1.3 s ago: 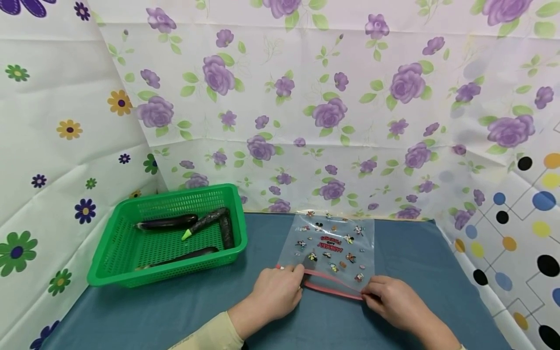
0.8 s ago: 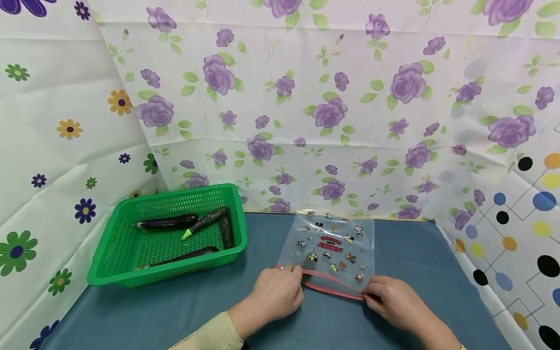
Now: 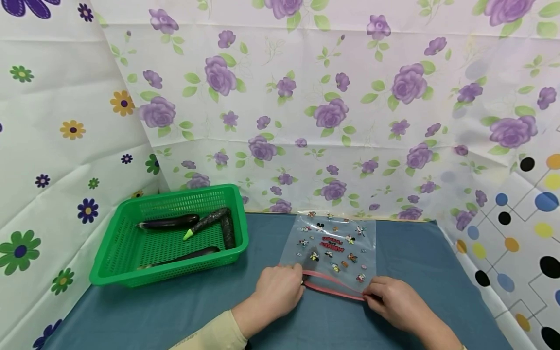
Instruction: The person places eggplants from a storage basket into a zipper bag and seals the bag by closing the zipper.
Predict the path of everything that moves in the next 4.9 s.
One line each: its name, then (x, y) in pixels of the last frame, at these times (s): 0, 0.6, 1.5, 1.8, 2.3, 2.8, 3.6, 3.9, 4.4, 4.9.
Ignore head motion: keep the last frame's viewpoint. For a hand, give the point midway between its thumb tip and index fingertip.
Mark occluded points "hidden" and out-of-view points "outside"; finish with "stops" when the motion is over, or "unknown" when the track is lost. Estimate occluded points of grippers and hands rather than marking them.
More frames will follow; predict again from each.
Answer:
dark cucumber with light green tip: (304, 274) (304, 269) (306, 259) (307, 256) (306, 253) (307, 251) (305, 246) stops
left hand: (295, 282) (292, 280) (290, 276) (291, 274) (292, 274) (293, 275) (291, 274) (289, 276) (290, 275) (291, 269)

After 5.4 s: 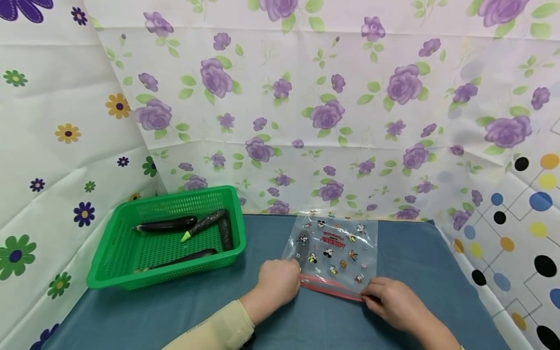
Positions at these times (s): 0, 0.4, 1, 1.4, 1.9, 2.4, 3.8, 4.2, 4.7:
left hand: (289, 274) (289, 276) (287, 279) (288, 280) (288, 280) (289, 275) (270, 225) (256, 219) (242, 214)

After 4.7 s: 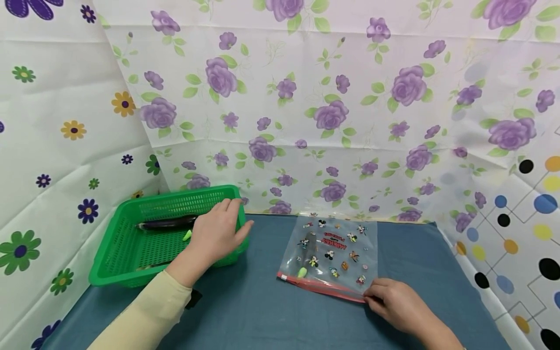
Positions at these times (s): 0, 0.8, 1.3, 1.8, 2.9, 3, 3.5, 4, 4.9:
long purple eggplant: (166, 263) (166, 263) (166, 263) (166, 263) (166, 263) (166, 263) (166, 263) (166, 263) (192, 257)
left hand: (244, 213) (228, 206) (217, 207) (211, 207) (204, 223) (203, 227) (200, 240) (197, 251) (194, 256)

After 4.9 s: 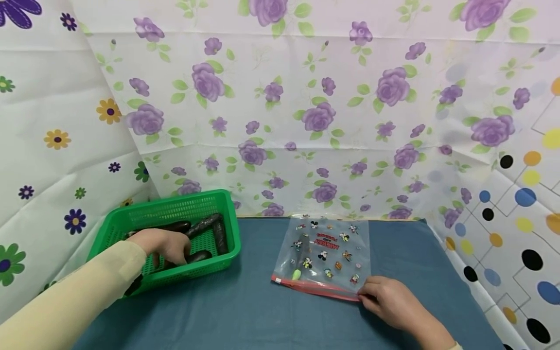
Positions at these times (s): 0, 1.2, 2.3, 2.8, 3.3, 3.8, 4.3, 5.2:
long purple eggplant: (178, 262) (177, 261) (180, 250) (182, 245) (188, 239) (194, 236) (202, 234) (223, 239)
left hand: (186, 262) (187, 255) (192, 242) (198, 234) (203, 224) (208, 222) (216, 220) (234, 223)

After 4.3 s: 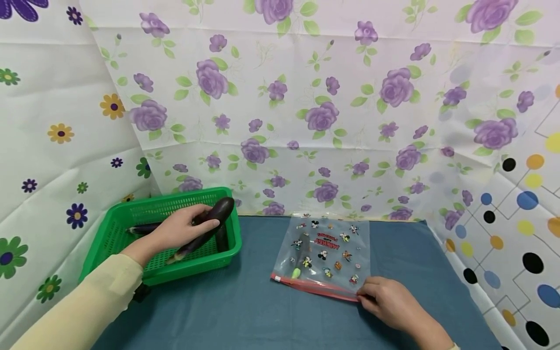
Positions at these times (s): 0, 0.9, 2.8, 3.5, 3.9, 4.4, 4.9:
long purple eggplant: (203, 231) (224, 237) (257, 254) (268, 266) (275, 273) (280, 284) (283, 292)
left hand: (217, 218) (235, 221) (268, 240) (279, 251) (286, 259) (292, 271) (297, 285)

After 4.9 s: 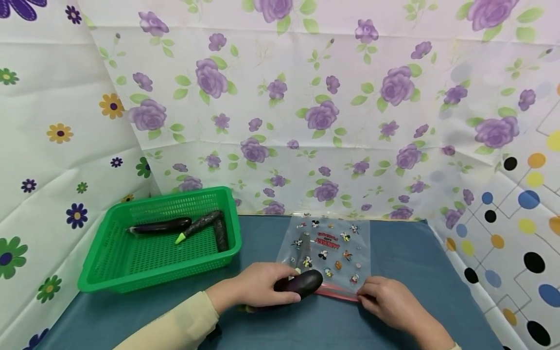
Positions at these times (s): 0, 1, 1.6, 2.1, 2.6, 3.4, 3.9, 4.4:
left hand: (297, 285) (303, 296) (305, 296) (304, 294) (301, 288) (301, 282) (298, 284) (291, 289)

